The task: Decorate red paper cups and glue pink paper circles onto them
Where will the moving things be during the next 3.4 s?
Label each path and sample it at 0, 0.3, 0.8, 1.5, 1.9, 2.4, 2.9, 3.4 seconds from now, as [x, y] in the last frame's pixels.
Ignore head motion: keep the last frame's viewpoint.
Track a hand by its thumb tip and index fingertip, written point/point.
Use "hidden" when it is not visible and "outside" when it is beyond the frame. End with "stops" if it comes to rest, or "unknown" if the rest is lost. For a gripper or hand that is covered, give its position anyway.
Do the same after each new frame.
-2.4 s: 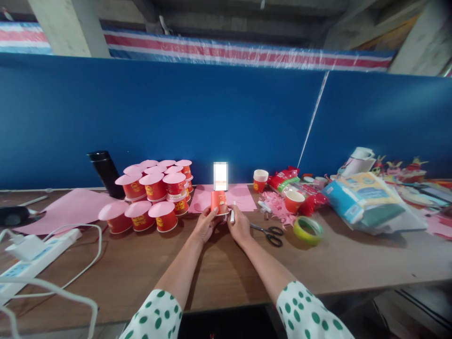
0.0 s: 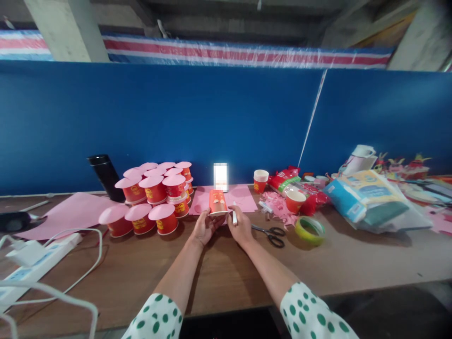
white marker pen: [234, 218] [234, 218] [234, 217] [231, 213] [222, 219] stops
left hand: [212, 208]/[219, 209] [210, 207]/[219, 208] [213, 207]/[215, 206] [209, 206]/[208, 208] [204, 204]/[214, 204] stops
right hand: [229, 213]/[228, 208] [229, 214]/[227, 209] [231, 214]/[227, 206] [228, 216]/[223, 207] [220, 224]/[212, 214] stops

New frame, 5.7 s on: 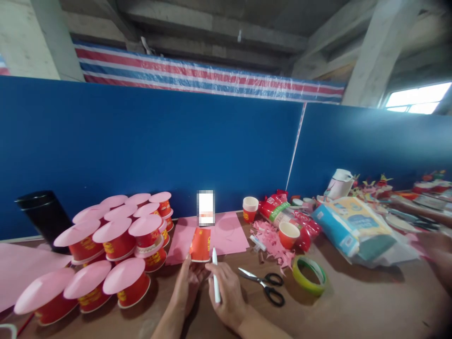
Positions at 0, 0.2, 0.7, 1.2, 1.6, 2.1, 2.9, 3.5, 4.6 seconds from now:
red paper cup: [201, 245] [201, 246] [200, 245] [204, 245] [201, 246] [202, 246] [204, 248] [207, 248] [208, 250]
white marker pen: [215, 275] [217, 274] [218, 273] [217, 271] [217, 270] [238, 257] [230, 270] [229, 273] [232, 268]
right hand: [213, 281]/[205, 267] [214, 279]/[207, 265] [215, 278]/[208, 263] [216, 279]/[208, 263] [215, 274]/[206, 259] [235, 255]/[229, 249] [226, 269]/[221, 266] [225, 271]/[221, 268] [227, 267]/[222, 265]

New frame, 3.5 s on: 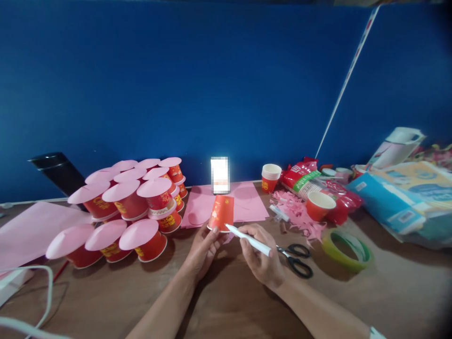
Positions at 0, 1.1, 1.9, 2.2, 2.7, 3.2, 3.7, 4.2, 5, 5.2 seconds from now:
white marker pen: [249, 240] [252, 236] [259, 226] [259, 227] [260, 225] [259, 230] [252, 237] [249, 238] [252, 235] [252, 236]
right hand: [244, 238]/[239, 234] [246, 234]/[240, 231] [254, 225]/[250, 222] [254, 225]/[249, 223] [256, 224]/[251, 222] [254, 228]/[249, 225] [247, 237]/[241, 231] [245, 239]/[239, 233] [248, 234]/[242, 230] [248, 234]/[241, 231]

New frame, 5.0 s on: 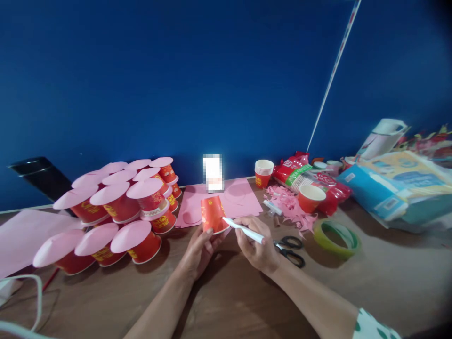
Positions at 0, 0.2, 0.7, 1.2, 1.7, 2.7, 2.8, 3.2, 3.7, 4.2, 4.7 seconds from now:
red paper cup: [213, 215] [212, 215] [214, 215] [213, 215] [214, 215] [218, 218] [219, 219] stops
left hand: [213, 227]/[216, 215] [211, 227]/[215, 216] [212, 227]/[217, 216] [211, 227]/[216, 217] [210, 227]/[217, 222] [218, 231]/[219, 219] [220, 232]/[220, 219] stops

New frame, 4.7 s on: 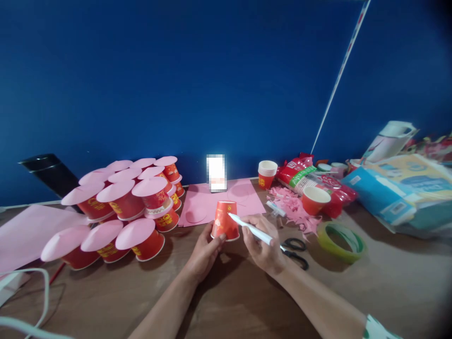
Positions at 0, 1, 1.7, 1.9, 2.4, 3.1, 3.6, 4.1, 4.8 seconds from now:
right hand: [247, 227]/[240, 223] [245, 230]/[239, 225] [245, 228]/[239, 224] [245, 228]/[239, 224] [242, 233]/[236, 229] [241, 234]/[234, 231] [245, 230]/[239, 226] [244, 233]/[238, 230] [245, 230]/[239, 225]

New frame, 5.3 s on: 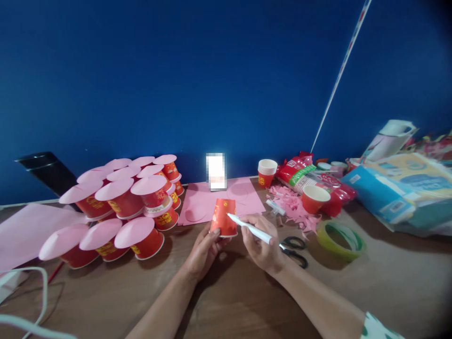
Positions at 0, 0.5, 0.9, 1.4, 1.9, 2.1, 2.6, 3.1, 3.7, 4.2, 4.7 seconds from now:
white marker pen: [250, 227] [248, 233] [245, 236] [250, 229] [248, 228] [248, 229] [249, 228] [248, 230] [249, 234] [251, 229] [252, 227]
right hand: [246, 227]/[239, 224] [244, 232]/[237, 230] [241, 235]/[235, 232] [245, 228]/[239, 225] [244, 228]/[238, 224] [243, 229]/[238, 224] [246, 227]/[238, 224] [244, 229]/[237, 225] [244, 233]/[238, 231] [247, 226]/[241, 225] [247, 225]/[242, 222]

